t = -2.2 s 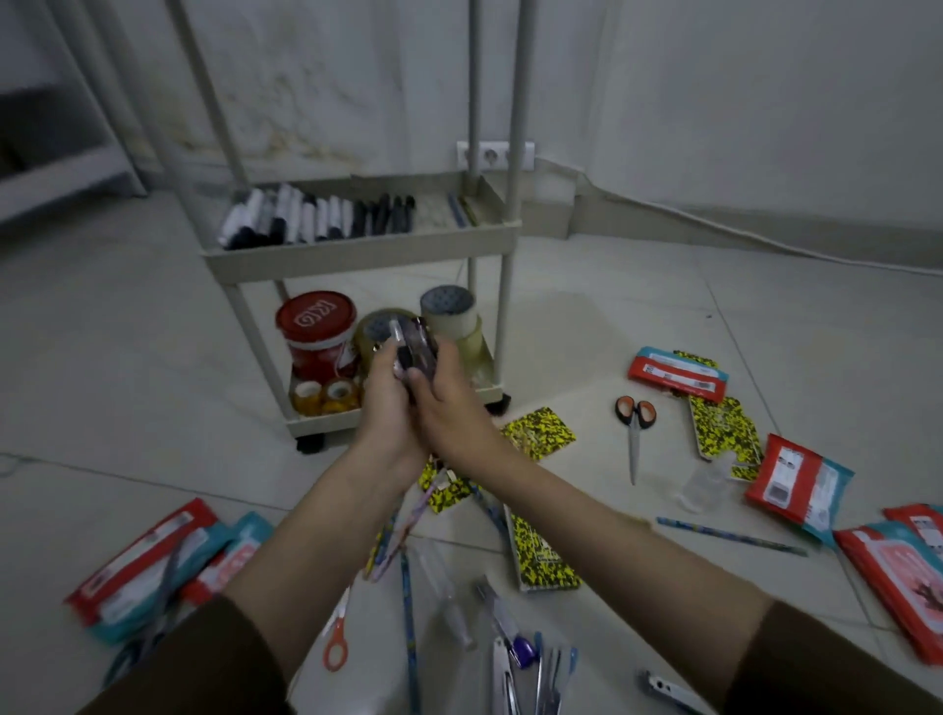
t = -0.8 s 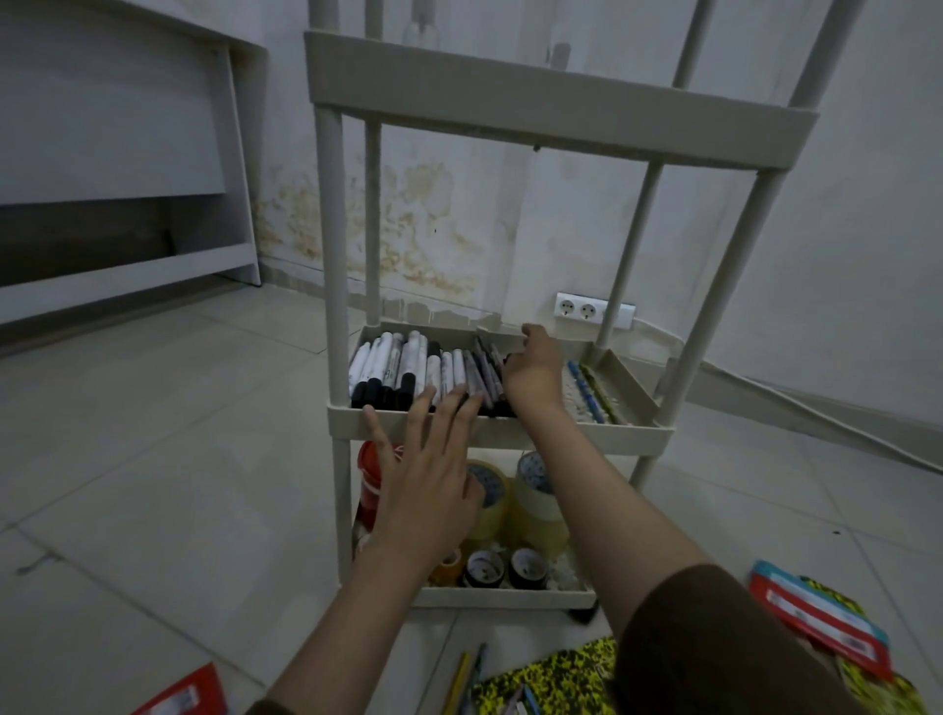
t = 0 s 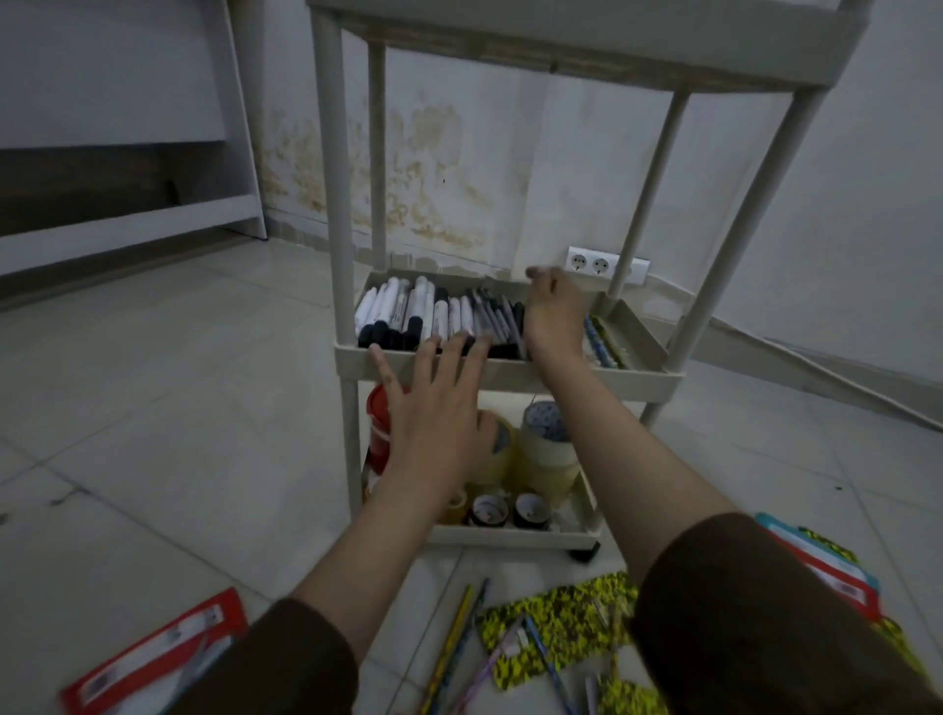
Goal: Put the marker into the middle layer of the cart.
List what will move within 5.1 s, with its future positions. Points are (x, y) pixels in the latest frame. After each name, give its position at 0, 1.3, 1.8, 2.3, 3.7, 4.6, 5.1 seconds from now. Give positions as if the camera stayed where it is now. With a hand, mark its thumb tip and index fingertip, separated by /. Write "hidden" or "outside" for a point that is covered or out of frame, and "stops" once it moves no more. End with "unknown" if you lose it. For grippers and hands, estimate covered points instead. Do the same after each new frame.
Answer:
grey pen with clip: hidden outside outside hidden outside outside (553, 489)
black pen: hidden outside outside outside outside outside (629, 591)
left hand: (485, 400)/(484, 321) outside outside outside outside outside (560, 447)/(575, 461)
right hand: (547, 274)/(526, 278) outside outside outside outside outside (580, 446)/(561, 458)

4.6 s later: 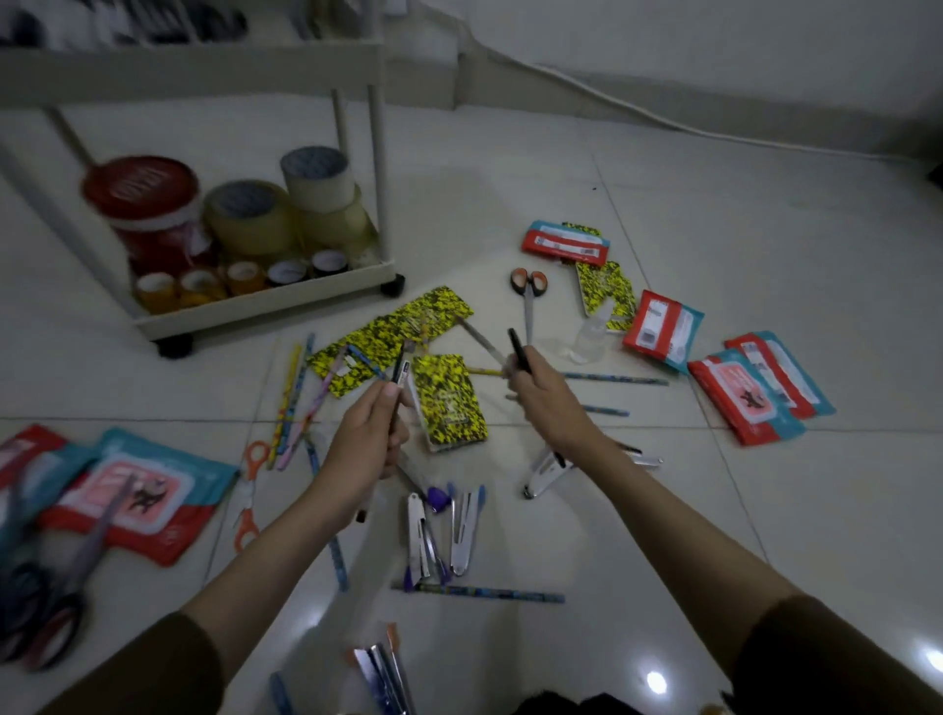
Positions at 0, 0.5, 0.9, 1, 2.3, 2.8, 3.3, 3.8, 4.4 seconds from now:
grey pen with clip: (386, 420) (174, 93) outside outside (171, 6) outside outside (177, 0) (190, 8)
black pen: (536, 391) (292, 185) (256, 9) (260, 36) (219, 26) (223, 30) (219, 33) (229, 29) (241, 24)
left hand: (392, 383)/(412, 409) (184, 65)/(223, 92) outside outside (190, 33)/outside (198, 14)/outside (173, 2)/(167, 7) (56, 94)/(101, 70) (282, 411)/(282, 385)
right hand: (508, 366)/(503, 374) (232, 81)/(200, 86) outside outside outside/(238, 4) outside (220, 1)/outside outside/(168, 9) (434, 385)/(410, 384)

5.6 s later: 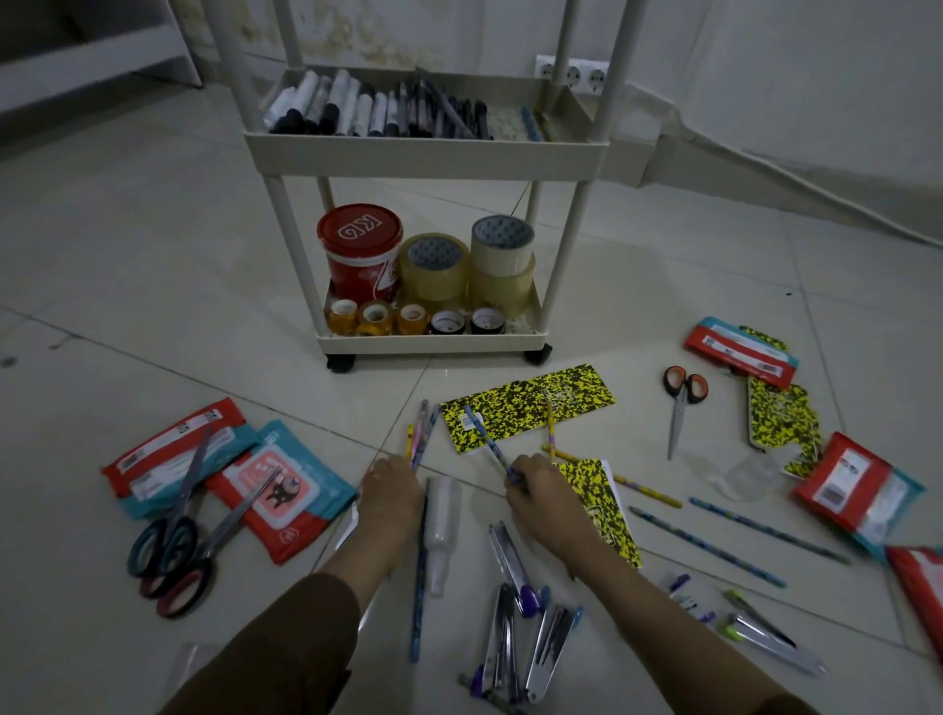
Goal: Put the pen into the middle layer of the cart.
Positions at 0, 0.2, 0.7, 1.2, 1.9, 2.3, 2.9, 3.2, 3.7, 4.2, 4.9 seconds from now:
bunch of yellow, blue and pink pencils: (413, 457) (415, 463) (433, 449) (471, 282) (490, 114) (532, 62) (541, 95) (532, 102) (518, 112) (525, 118) (524, 121)
blue patterned pencil: (497, 453) (490, 445) (498, 432) (495, 271) (513, 137) (551, 68) (542, 100) hidden hidden hidden hidden
left hand: (401, 478)/(395, 467) (392, 477)/(391, 463) (437, 464)/(439, 464) (462, 288)/(489, 310) (471, 110)/(509, 126) (459, 123)/(452, 97) (465, 120)/(456, 87) (466, 125)/(456, 97) (464, 129)/(453, 101) (463, 126)/(454, 99) (455, 135)/(460, 104)
right hand: (511, 479)/(511, 476) (499, 470)/(497, 472) (482, 435)/(476, 442) (476, 289)/(462, 303) (483, 116)/(469, 97) (530, 66)/(518, 69) (529, 122)/(550, 89) (508, 118)/(528, 105) (523, 122)/(521, 113) (500, 132)/(522, 132) (523, 105)/(518, 122)

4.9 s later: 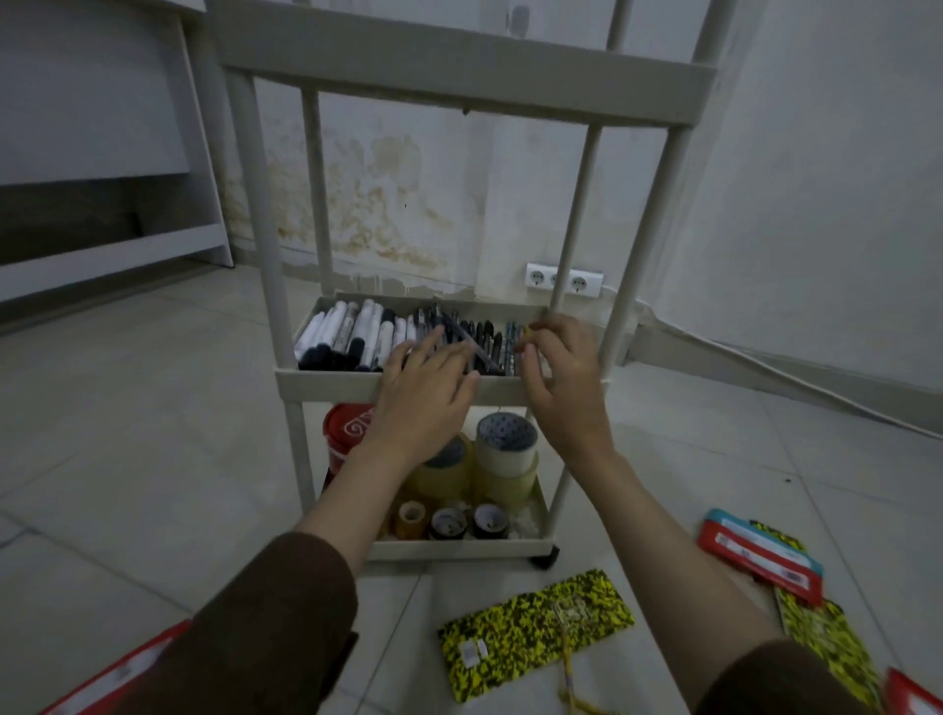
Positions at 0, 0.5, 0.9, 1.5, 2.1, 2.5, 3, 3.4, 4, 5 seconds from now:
pair of yellow pencils: (578, 699) (578, 699) (578, 699) outside (571, 692) outside outside outside (515, 577) (534, 322)
pair of blue patterned pencils: outside outside outside outside outside outside outside outside (541, 589) (548, 318)
left hand: (470, 371)/(474, 340) (473, 682)/(495, 680) outside outside (579, 709)/outside outside outside outside (530, 550)/(548, 539) (483, 350)/(490, 334)
right hand: (534, 354)/(528, 362) (603, 694)/(593, 696) (565, 708)/(569, 681) (575, 706)/(578, 702) (643, 711)/(647, 713) outside outside outside (524, 550)/(516, 526) (542, 349)/(552, 313)

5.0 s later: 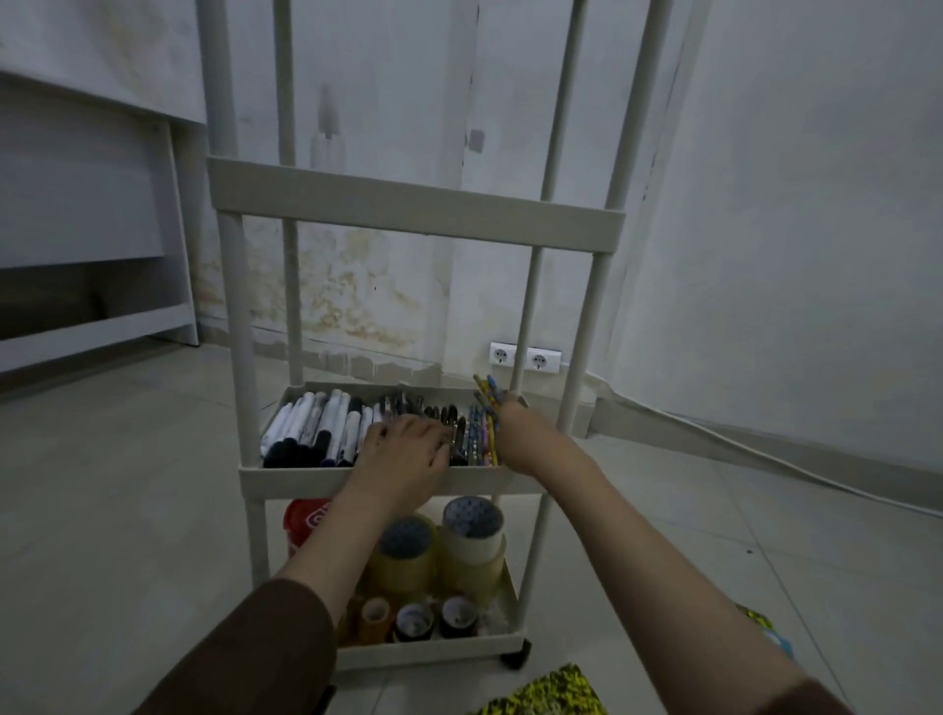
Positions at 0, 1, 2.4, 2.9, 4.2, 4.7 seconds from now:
pair of yellow pencils: (494, 410) (473, 428) hidden hidden hidden hidden
pair of blue patterned pencils: (504, 410) (486, 426) hidden hidden hidden hidden
left hand: (446, 439)/(452, 422) (438, 447)/(439, 445) outside outside outside outside
right hand: (501, 436)/(510, 401) (483, 428)/(488, 418) outside outside outside outside

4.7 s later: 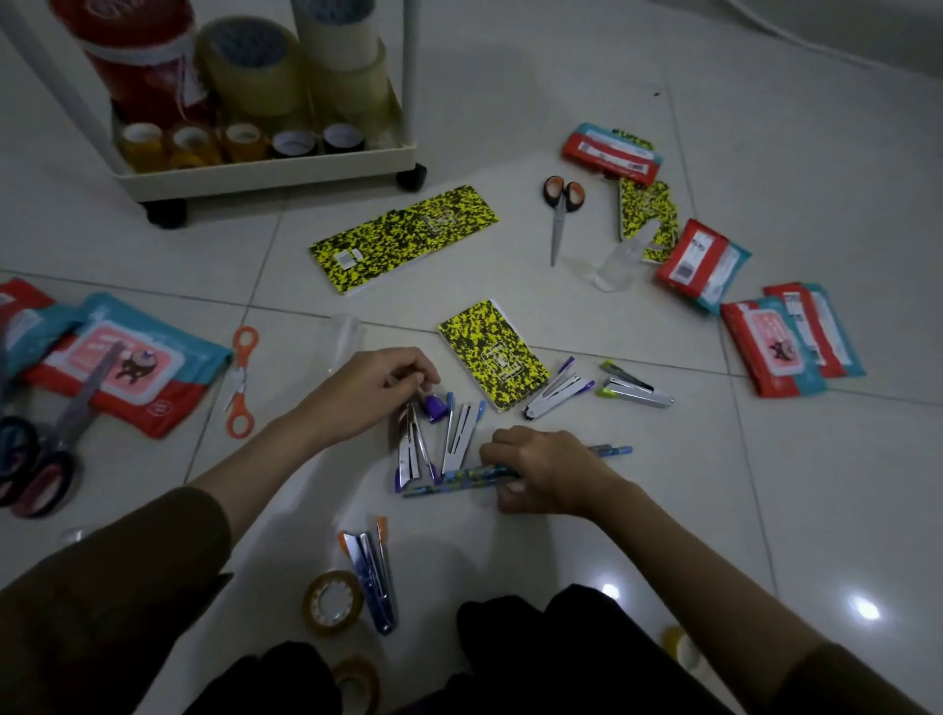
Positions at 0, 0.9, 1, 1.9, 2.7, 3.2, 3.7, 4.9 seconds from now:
blue patterned pencil: (538, 461) (452, 306) (448, 330) (237, 4) outside hidden hidden hidden
blue patterned pencil: (530, 466) (455, 295) (447, 316) outside outside hidden hidden hidden
blue patterned pencil: (494, 481) (463, 309) (456, 328) outside outside hidden hidden hidden
left hand: (419, 375)/(435, 383) (440, 307)/(449, 272) (441, 331)/(446, 304) outside outside outside outside (56, 226)/(83, 224)
right hand: (495, 490)/(490, 466) (424, 297)/(409, 297) (422, 334)/(406, 322) (202, 1)/outside outside outside outside (273, 175)/(263, 181)

